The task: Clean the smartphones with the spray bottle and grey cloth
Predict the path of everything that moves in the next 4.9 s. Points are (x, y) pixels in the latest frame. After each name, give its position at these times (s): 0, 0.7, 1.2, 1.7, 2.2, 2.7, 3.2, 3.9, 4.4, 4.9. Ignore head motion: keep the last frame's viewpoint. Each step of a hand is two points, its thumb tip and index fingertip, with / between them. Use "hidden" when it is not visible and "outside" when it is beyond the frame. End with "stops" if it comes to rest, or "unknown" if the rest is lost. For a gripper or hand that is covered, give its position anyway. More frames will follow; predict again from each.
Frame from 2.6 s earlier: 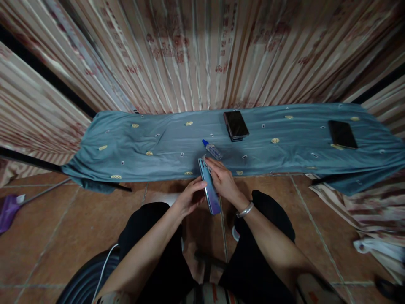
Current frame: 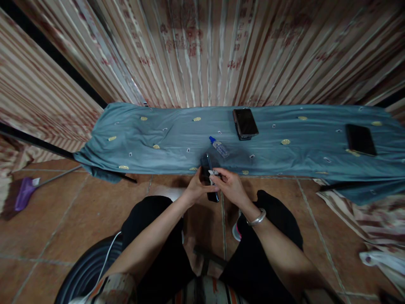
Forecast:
blue-purple smartphone: (210, 176) (214, 179) (220, 184) (219, 180) (209, 171) (210, 173) (204, 174) (203, 182) (203, 184) (193, 168)
grey cloth: (213, 176) (227, 170) (224, 169) (221, 161) (217, 181) (225, 181) (222, 175) (217, 167) (202, 165) (192, 184)
left hand: (220, 189)/(213, 170) (221, 200)/(211, 164) (219, 207)/(214, 169) (222, 202)/(215, 165) (218, 186)/(204, 157) (195, 155)/(212, 159) (189, 156)/(208, 159) (194, 164)/(213, 169) (197, 163)/(209, 159) (181, 156)/(198, 159)
right hand: (211, 177)/(209, 171) (224, 162)/(220, 162) (220, 165)/(218, 164) (221, 157)/(218, 161) (210, 172)/(208, 174) (216, 167)/(215, 171) (209, 172)/(206, 177) (220, 167)/(214, 157) (209, 183)/(195, 169) (200, 205)/(183, 192)

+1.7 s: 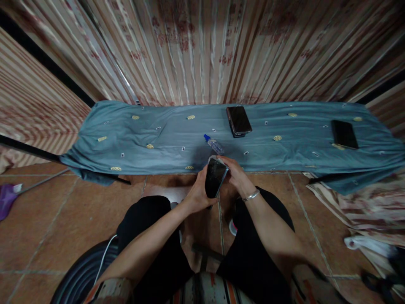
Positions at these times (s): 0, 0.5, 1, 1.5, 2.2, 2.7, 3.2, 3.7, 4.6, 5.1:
blue-purple smartphone: (215, 177) (204, 169) (205, 171) (200, 173) (199, 181) (199, 182) (188, 167) (186, 168) (198, 176) (200, 181)
grey cloth: (216, 159) (213, 179) (220, 179) (217, 173) (213, 165) (197, 163) (188, 183) (199, 179) (196, 170) (204, 156)
left hand: (218, 200)/(211, 163) (214, 184)/(199, 156) (190, 154)/(207, 157) (183, 155)/(203, 158) (190, 163)/(208, 168) (192, 162)/(204, 157) (176, 156)/(193, 157) (170, 156)/(190, 153) (186, 162)/(210, 166) (192, 162)/(202, 157)
right hand: (216, 155)/(213, 159) (206, 170)/(203, 172) (212, 165)/(210, 169) (205, 170)/(202, 175) (216, 165)/(209, 155) (205, 182)/(191, 168) (197, 203)/(179, 192) (209, 199)/(193, 190) (189, 206)/(188, 178) (194, 182)/(197, 158)

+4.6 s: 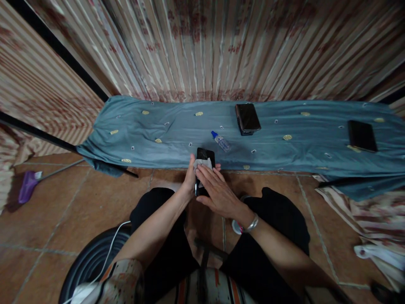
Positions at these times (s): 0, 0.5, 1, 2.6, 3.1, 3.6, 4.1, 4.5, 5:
blue-purple smartphone: (204, 171) (206, 176) (201, 172) (203, 179) (203, 175) (202, 170) (198, 160) (199, 156) (199, 153)
grey cloth: (203, 164) (211, 151) (210, 157) (205, 155) (209, 149) (207, 153) (207, 170) (210, 173) (202, 167)
left hand: (193, 157)/(216, 161) (199, 157)/(209, 152) (194, 155)/(206, 152) (198, 158)/(212, 155) (199, 157)/(207, 154) (194, 153)/(207, 153) (187, 144)/(202, 143) (189, 141)/(202, 139) (188, 140)/(203, 138)
right hand: (195, 198)/(194, 171) (200, 176)/(204, 153) (202, 178)/(204, 156) (210, 175)/(198, 159) (214, 167)/(205, 149) (212, 167)/(205, 151) (210, 182)/(205, 166) (213, 189)/(209, 170) (206, 191)/(195, 172)

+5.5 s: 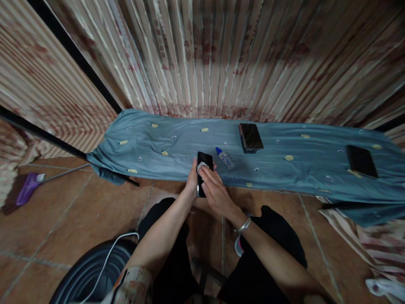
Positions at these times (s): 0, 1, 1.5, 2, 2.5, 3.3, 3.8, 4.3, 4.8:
blue-purple smartphone: (204, 174) (195, 173) (195, 170) (205, 179) (211, 189) (209, 182) (203, 175) (196, 173) (204, 181)
grey cloth: (201, 167) (194, 181) (200, 187) (204, 180) (210, 162) (218, 168) (215, 182) (211, 192) (212, 171)
left hand: (196, 160)/(212, 158) (185, 162)/(200, 160) (182, 156)/(199, 154) (193, 164)/(212, 163) (208, 170)/(213, 164) (204, 167)/(215, 169) (194, 161)/(205, 165) (186, 158)/(200, 157) (198, 166)/(209, 167)
right hand: (204, 186)/(198, 170) (202, 200)/(189, 185) (211, 203)/(197, 191) (215, 196)/(202, 182) (217, 177)/(207, 165) (219, 174)/(214, 162) (215, 181)/(209, 171) (212, 190)/(205, 179) (217, 185)/(210, 169)

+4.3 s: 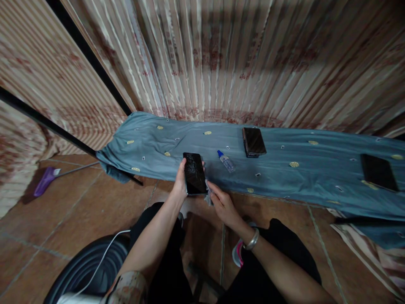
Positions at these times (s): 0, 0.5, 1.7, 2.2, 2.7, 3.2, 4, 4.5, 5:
blue-purple smartphone: (195, 174) (202, 182) (208, 188) (207, 189) (203, 177) (200, 176) (197, 174) (207, 177) (208, 175)
grey cloth: (208, 194) (211, 173) (213, 167) (208, 166) (197, 182) (198, 192) (219, 188) (219, 202) (221, 190)
left hand: (186, 159)/(200, 159) (198, 167)/(208, 169) (202, 170)/(213, 168) (204, 171)/(211, 169) (195, 164)/(209, 168) (189, 163)/(206, 165) (184, 161)/(199, 160) (195, 161)/(204, 163) (215, 174)/(211, 169)
right hand: (209, 192)/(204, 181) (216, 188)/(209, 171) (218, 183)/(209, 166) (214, 185)/(204, 167) (206, 199)/(193, 183) (203, 210)/(189, 198) (222, 194)/(213, 186) (217, 189)/(213, 185) (216, 189)/(213, 180)

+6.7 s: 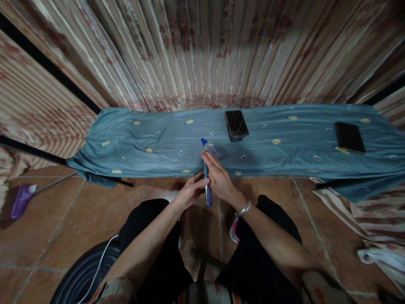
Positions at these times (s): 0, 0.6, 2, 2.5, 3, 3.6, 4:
blue-purple smartphone: (207, 180) (205, 178) (208, 179) (202, 176) (200, 171) (185, 163) (180, 163)
grey cloth: (206, 152) (210, 152) (209, 150) (210, 153) (197, 158) (195, 175) (194, 175)
left hand: (209, 181)/(212, 173) (205, 176)/(209, 173) (207, 177)/(211, 175) (199, 167)/(203, 170) (200, 167)/(204, 168) (184, 158)/(188, 164) (177, 158)/(184, 160)
right hand: (209, 172)/(200, 153) (212, 169)/(204, 152) (212, 169)/(202, 153) (210, 172)/(202, 155) (207, 177)/(193, 160) (202, 183)/(188, 169) (201, 180)/(189, 168)

